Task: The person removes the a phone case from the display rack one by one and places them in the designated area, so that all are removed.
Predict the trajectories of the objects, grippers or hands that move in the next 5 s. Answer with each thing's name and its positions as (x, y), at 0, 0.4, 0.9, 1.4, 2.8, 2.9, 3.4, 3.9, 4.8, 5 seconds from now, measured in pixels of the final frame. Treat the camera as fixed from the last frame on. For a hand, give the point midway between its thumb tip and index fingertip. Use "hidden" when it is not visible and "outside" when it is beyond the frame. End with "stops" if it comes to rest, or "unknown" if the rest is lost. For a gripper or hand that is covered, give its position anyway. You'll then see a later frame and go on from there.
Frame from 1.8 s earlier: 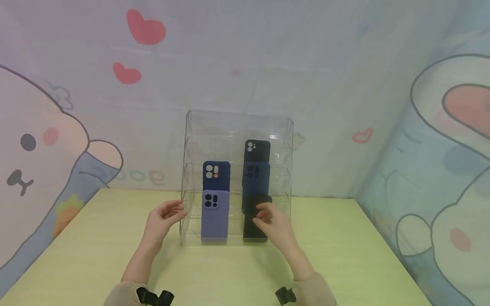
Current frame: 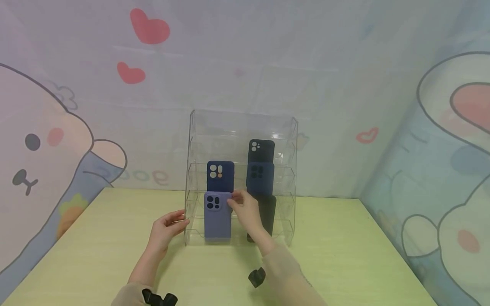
light purple phone case: (218, 216) (217, 214) (211, 213) (197, 245) (183, 278) stops
right hand: (229, 195) (228, 196) (225, 192) (212, 213) (201, 246) (201, 246) (202, 247) (212, 239) (273, 196) (272, 196)

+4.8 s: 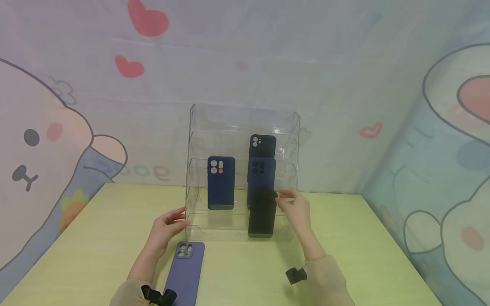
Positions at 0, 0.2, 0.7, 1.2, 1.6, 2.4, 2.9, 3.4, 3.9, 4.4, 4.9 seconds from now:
black phone case: (262, 213) (262, 214) (262, 214) (261, 216) (262, 214) (243, 219) (227, 245) (219, 262) (218, 268) (214, 273) (214, 275)
right hand: (274, 193) (273, 192) (272, 193) (272, 196) (272, 196) (257, 195) (240, 212) (230, 227) (228, 234) (226, 239) (227, 242)

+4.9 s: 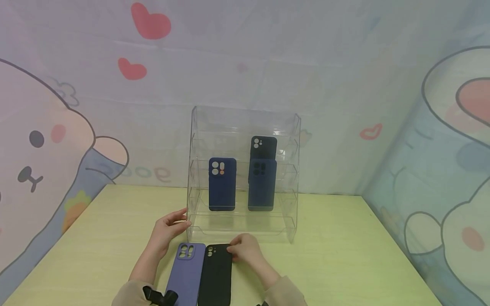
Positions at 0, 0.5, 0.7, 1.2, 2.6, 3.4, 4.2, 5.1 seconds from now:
navy blue phone case: (222, 184) (222, 184) (222, 184) (222, 184) (222, 184) (222, 185) (223, 179) (234, 199)
right hand: (228, 243) (229, 243) (230, 241) (233, 234) (234, 164) (232, 165) (233, 163) (246, 176)

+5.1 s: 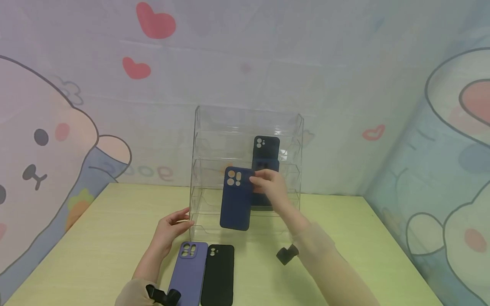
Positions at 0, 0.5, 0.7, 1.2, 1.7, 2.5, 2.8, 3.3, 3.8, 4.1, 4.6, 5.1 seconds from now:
navy blue phone case: (237, 198) (245, 222) (248, 231) (251, 250) (249, 263) (250, 273) stops
right hand: (249, 175) (256, 195) (258, 203) (260, 219) (259, 231) (257, 240) (257, 243) (257, 245) (262, 234) (268, 214) (276, 178) (277, 163)

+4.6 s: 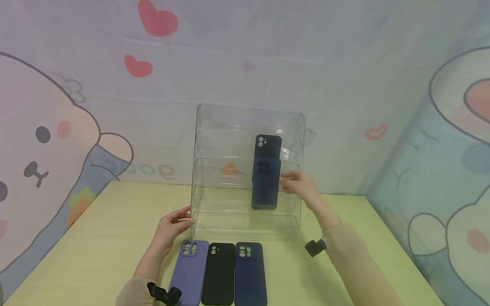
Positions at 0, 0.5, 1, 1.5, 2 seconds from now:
right hand: (277, 177) (279, 162) (275, 161) stops

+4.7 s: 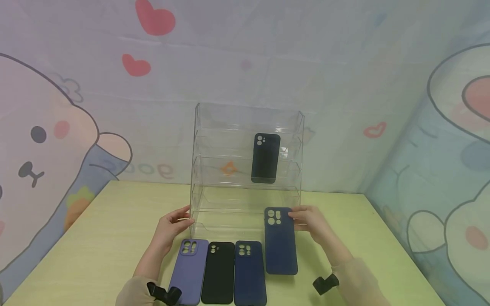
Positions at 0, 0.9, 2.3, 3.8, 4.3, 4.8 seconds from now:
navy blue phone case: (280, 241) (281, 265) (281, 276) stops
right hand: (285, 208) (285, 230) (282, 244) (281, 177) (281, 147) (277, 142)

